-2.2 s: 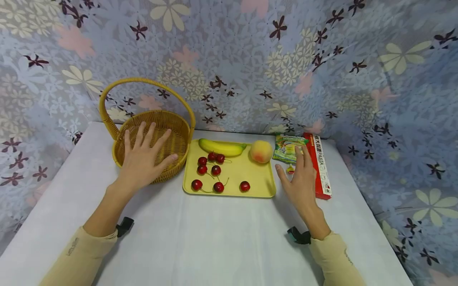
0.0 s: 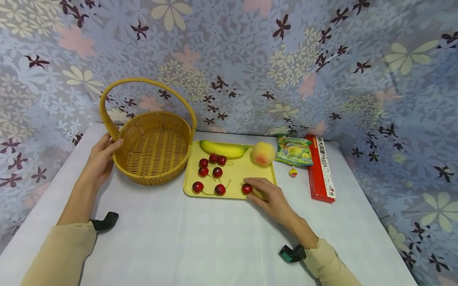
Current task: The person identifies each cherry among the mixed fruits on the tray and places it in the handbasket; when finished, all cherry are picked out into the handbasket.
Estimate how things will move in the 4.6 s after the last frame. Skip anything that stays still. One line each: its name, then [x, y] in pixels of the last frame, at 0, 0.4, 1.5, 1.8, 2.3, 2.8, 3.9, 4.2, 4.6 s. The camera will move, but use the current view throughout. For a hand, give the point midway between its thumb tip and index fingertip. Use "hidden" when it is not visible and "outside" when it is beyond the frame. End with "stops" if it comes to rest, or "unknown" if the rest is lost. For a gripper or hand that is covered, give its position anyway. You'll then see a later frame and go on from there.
red cherry: [246, 189] [247, 191] [244, 180] [230, 165] [196, 146] [173, 139] [164, 141] stops
right hand: [251, 189] [251, 191] [248, 180] [234, 166] [200, 146] [179, 138] [225, 159] [221, 170] [220, 174]

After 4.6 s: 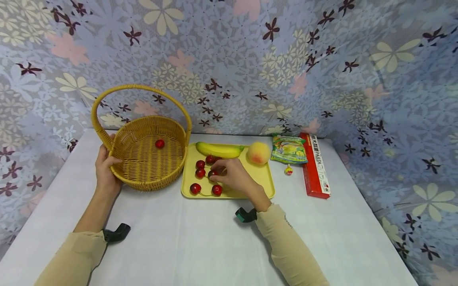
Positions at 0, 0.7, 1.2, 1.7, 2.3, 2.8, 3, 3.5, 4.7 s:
red cherry: [213, 175] [214, 169] [200, 148] [175, 140] [176, 144] stops
red cherry: [200, 173] [200, 173] [200, 173] [200, 173] [200, 173] [200, 173] [200, 174] [200, 175] [170, 145]
right hand: [217, 175] [217, 170] [204, 149] [180, 140] [191, 149] [204, 162] [202, 170] [201, 176] [172, 144]

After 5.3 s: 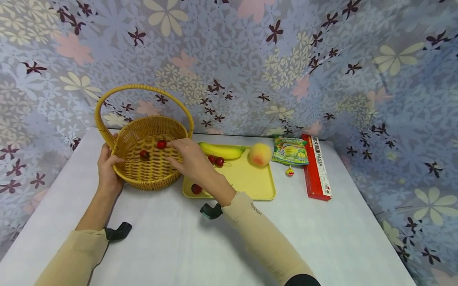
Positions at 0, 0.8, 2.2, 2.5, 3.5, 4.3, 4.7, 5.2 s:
red cherry: hidden [202, 165] [201, 173] [201, 174] [203, 174] [177, 159] [166, 153] [158, 165]
right hand: [175, 152] [208, 167] [204, 176] [204, 177] [204, 176] [177, 162] [167, 153] [189, 165]

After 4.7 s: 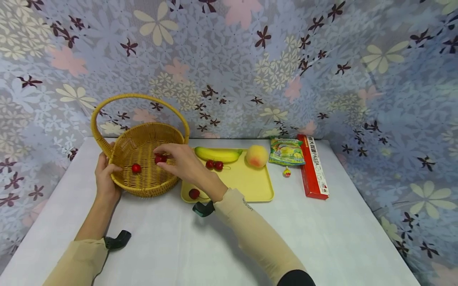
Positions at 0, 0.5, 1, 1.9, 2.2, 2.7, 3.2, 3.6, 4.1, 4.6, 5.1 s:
red cherry: [160, 160] [146, 170] stops
red cherry: [194, 194] [194, 194] [194, 194] [193, 188] [192, 180] [176, 161] [155, 171] stops
right hand: [164, 159] [186, 170] [199, 185] [197, 190] [195, 182] [179, 162] [172, 152] [194, 167] [218, 176] [220, 191] [217, 195]

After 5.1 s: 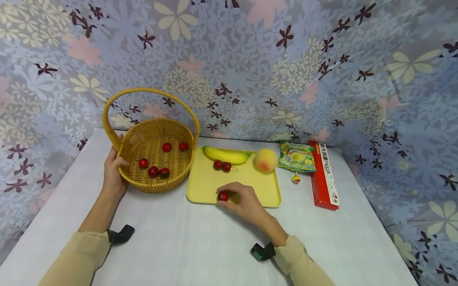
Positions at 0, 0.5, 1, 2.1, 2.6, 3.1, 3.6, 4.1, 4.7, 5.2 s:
red cherry: [223, 196] [223, 196] [222, 194] [173, 148] [166, 146] stops
right hand: [223, 197] [226, 196] [225, 195] [178, 149] [177, 141] [220, 151] [230, 163] [226, 172] [227, 169] [222, 171]

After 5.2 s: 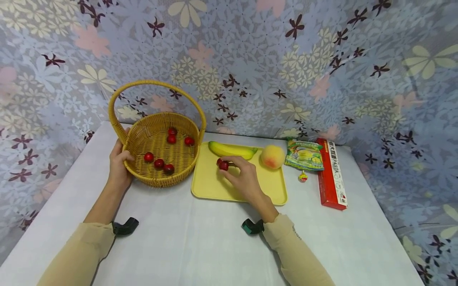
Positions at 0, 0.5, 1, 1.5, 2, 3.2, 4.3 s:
red cherry: [224, 166] [192, 161] [164, 139] [158, 154] stops
red cherry: [220, 162] [220, 162] [220, 162] [220, 162] [220, 162] [207, 172] [195, 150]
right hand: [227, 166] [195, 161] [167, 138] [178, 148] [219, 154] [211, 172] [199, 151]

